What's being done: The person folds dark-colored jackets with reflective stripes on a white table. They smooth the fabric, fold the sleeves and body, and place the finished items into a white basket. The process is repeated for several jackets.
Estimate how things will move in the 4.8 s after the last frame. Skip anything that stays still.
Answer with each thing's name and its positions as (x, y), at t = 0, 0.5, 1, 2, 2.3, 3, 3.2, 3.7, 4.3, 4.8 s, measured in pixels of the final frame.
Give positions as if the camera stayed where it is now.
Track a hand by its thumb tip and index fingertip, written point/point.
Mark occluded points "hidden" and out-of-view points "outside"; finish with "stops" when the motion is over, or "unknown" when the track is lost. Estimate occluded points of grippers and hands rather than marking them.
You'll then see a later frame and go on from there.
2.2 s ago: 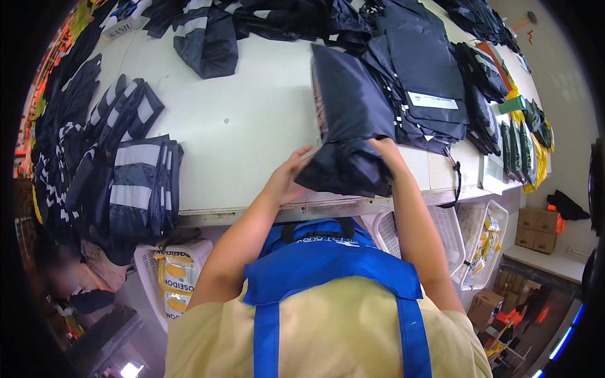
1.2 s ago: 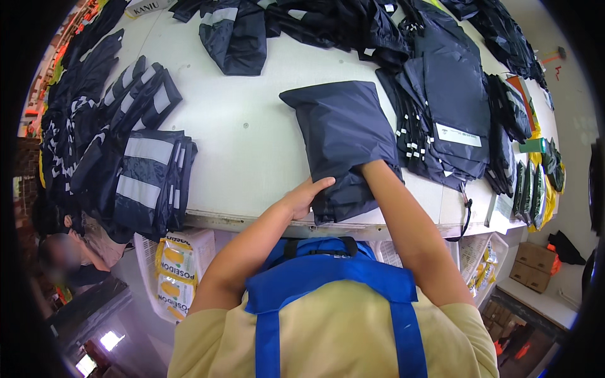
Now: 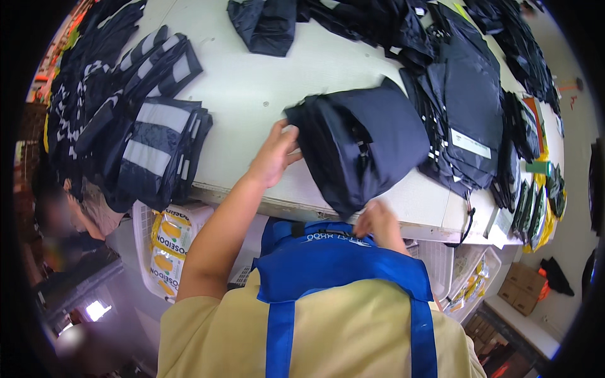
dark pouch with folded jacket: (359, 146) (347, 153) (351, 172) (352, 173) (347, 177) (350, 158) (357, 161) (361, 164) (363, 161) (362, 159)
left hand: (294, 128)/(295, 120) (311, 125)/(319, 134) (337, 157)/(343, 154) (324, 158)/(322, 151) (326, 132)/(322, 126) (304, 170)/(299, 162) (298, 172)/(296, 161) (300, 176)/(298, 165) (302, 175)/(300, 155) (312, 155)/(309, 148)
right hand: (372, 200)/(372, 202) (343, 113)/(347, 96) (350, 146)/(349, 120) (358, 140)/(353, 127) (345, 148)/(346, 133) (337, 191)/(337, 163) (319, 202)/(307, 180) (311, 187)/(306, 169) (311, 186)/(307, 166) (322, 174)/(322, 143)

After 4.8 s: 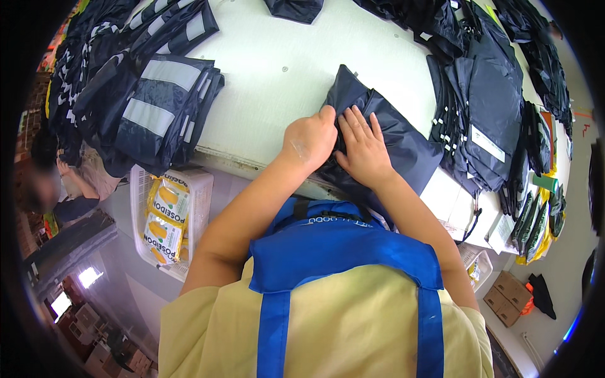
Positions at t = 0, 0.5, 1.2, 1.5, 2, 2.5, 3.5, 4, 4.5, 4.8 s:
dark pouch with folded jacket: (383, 140) (382, 140) (381, 137) (381, 136) (376, 137) (370, 150) (419, 285) (409, 257) stops
left hand: (331, 128)/(329, 120) (326, 141)/(322, 137) (334, 137)/(330, 140) (330, 137)/(327, 138) (320, 174)/(315, 171) (350, 162)/(352, 129) (392, 312)/(422, 293) (353, 224)/(367, 202) (271, 210)/(266, 198) (294, 265)/(285, 265)
right hand: (339, 150)/(343, 118) (331, 130)/(347, 102) (323, 177)/(323, 173) (321, 176)/(317, 172) (330, 168)/(328, 163) (382, 121)/(398, 103) (435, 338)/(443, 330) (427, 292)/(426, 290) (319, 175)/(313, 160) (268, 175)/(250, 154)

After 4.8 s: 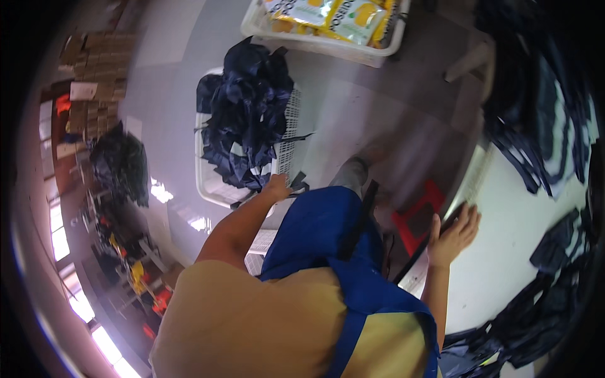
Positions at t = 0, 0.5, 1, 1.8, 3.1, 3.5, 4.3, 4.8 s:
dark hooded jacket with reflective stripes: (246, 123) (246, 123) (169, 149) (486, 310) (512, 327) (486, 309) (492, 310) (493, 308)
left hand: (294, 190)/(289, 175) (257, 122)/(235, 104) (166, 174)/(165, 154) (402, 315)/(417, 304) (470, 326)/(475, 331) (454, 281)/(469, 278) (492, 218)/(495, 221) (431, 282)/(431, 283)
right hand: (441, 216)/(468, 204) (455, 223)/(480, 215) (374, 168)/(395, 137) (437, 371)/outside (462, 348)/(466, 343) (408, 320)/(419, 312) (437, 342)/(455, 330) (398, 312)/(401, 298)

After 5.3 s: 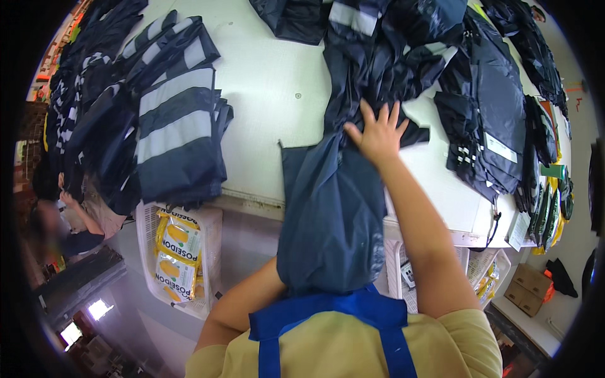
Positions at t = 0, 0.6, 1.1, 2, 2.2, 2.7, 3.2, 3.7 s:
dark hooded jacket with reflective stripes: (357, 113) (359, 116) (367, 130) (387, 137) (382, 122) (384, 118) (403, 118) (393, 119)
left hand: (337, 229)/(343, 221) (372, 217)/(379, 206) (325, 229)/(331, 211) (315, 250)/(321, 240) (344, 231)/(341, 213) (338, 126)/(338, 124) (375, 102)/(374, 93) (299, 65)/(288, 56)
right hand: (346, 126)/(363, 101) (435, 215)/(408, 176) (358, 262)/(382, 219) (366, 196)/(377, 167) (358, 177)/(367, 146) (394, 177)/(409, 159) (448, 115)/(451, 107) (458, 128)/(481, 119)

